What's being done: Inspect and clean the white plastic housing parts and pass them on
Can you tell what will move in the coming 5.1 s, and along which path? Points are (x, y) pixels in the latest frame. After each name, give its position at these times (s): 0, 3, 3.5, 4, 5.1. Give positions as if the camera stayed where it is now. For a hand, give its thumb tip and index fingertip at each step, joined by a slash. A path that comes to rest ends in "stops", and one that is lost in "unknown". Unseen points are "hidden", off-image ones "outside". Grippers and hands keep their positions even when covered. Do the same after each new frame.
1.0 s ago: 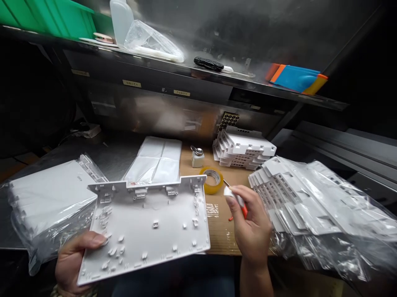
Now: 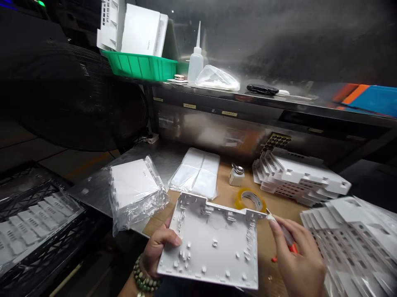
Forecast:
white plastic housing panel: (212, 243) outside (121, 280) (168, 253) (265, 276)
orange air blow gun: (292, 246) hidden outside (288, 235) (287, 228)
left hand: (180, 244)/(187, 202) (92, 294)/outside unknown

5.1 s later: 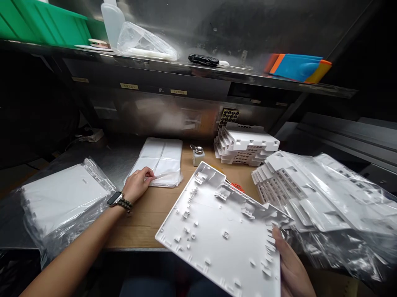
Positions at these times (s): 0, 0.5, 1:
white plastic housing panel: (225, 233) (218, 232) (215, 225)
left hand: (153, 176)/(152, 176) (155, 176)/(155, 177) (165, 176)/(155, 171)
right hand: (271, 229)/(251, 219) (267, 227)/(248, 219) (264, 224)/(245, 216)

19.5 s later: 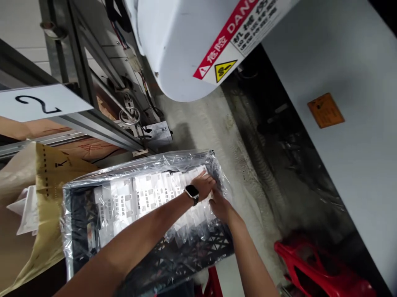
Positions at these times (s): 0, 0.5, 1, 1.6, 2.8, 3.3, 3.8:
clear plastic crate liner: (149, 227) (152, 222) (152, 221) (151, 224) (159, 213) (162, 228) (161, 226)
left hand: (215, 188)/(215, 185) (211, 196)/(217, 184) (209, 202)/(214, 193) (209, 203)/(212, 195) (174, 150)/(168, 159) (165, 183)/(167, 180) (162, 235)/(159, 233)
right hand: (208, 190)/(208, 188) (216, 155)/(213, 152) (215, 157)/(220, 151) (220, 167)/(223, 162) unknown

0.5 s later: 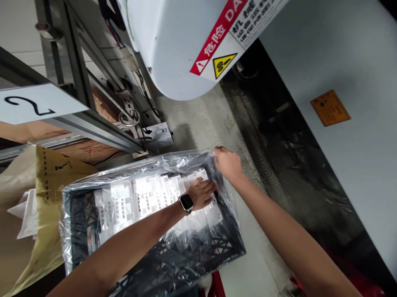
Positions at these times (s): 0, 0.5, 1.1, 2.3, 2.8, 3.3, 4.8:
stack of bagged white housings: (195, 204) (194, 207) (190, 212) (192, 201) stops
clear plastic crate liner: (152, 227) (152, 225) (151, 228) (160, 216) (163, 231) stops
left hand: (213, 198)/(218, 185) (211, 204)/(216, 195) (210, 206)/(214, 197) (175, 152)/(169, 161) (165, 186)/(168, 182) (163, 239)/(160, 236) (164, 210)/(163, 202)
right hand: (217, 156)/(214, 153) (216, 158)/(221, 152) (221, 169)/(225, 163) unknown

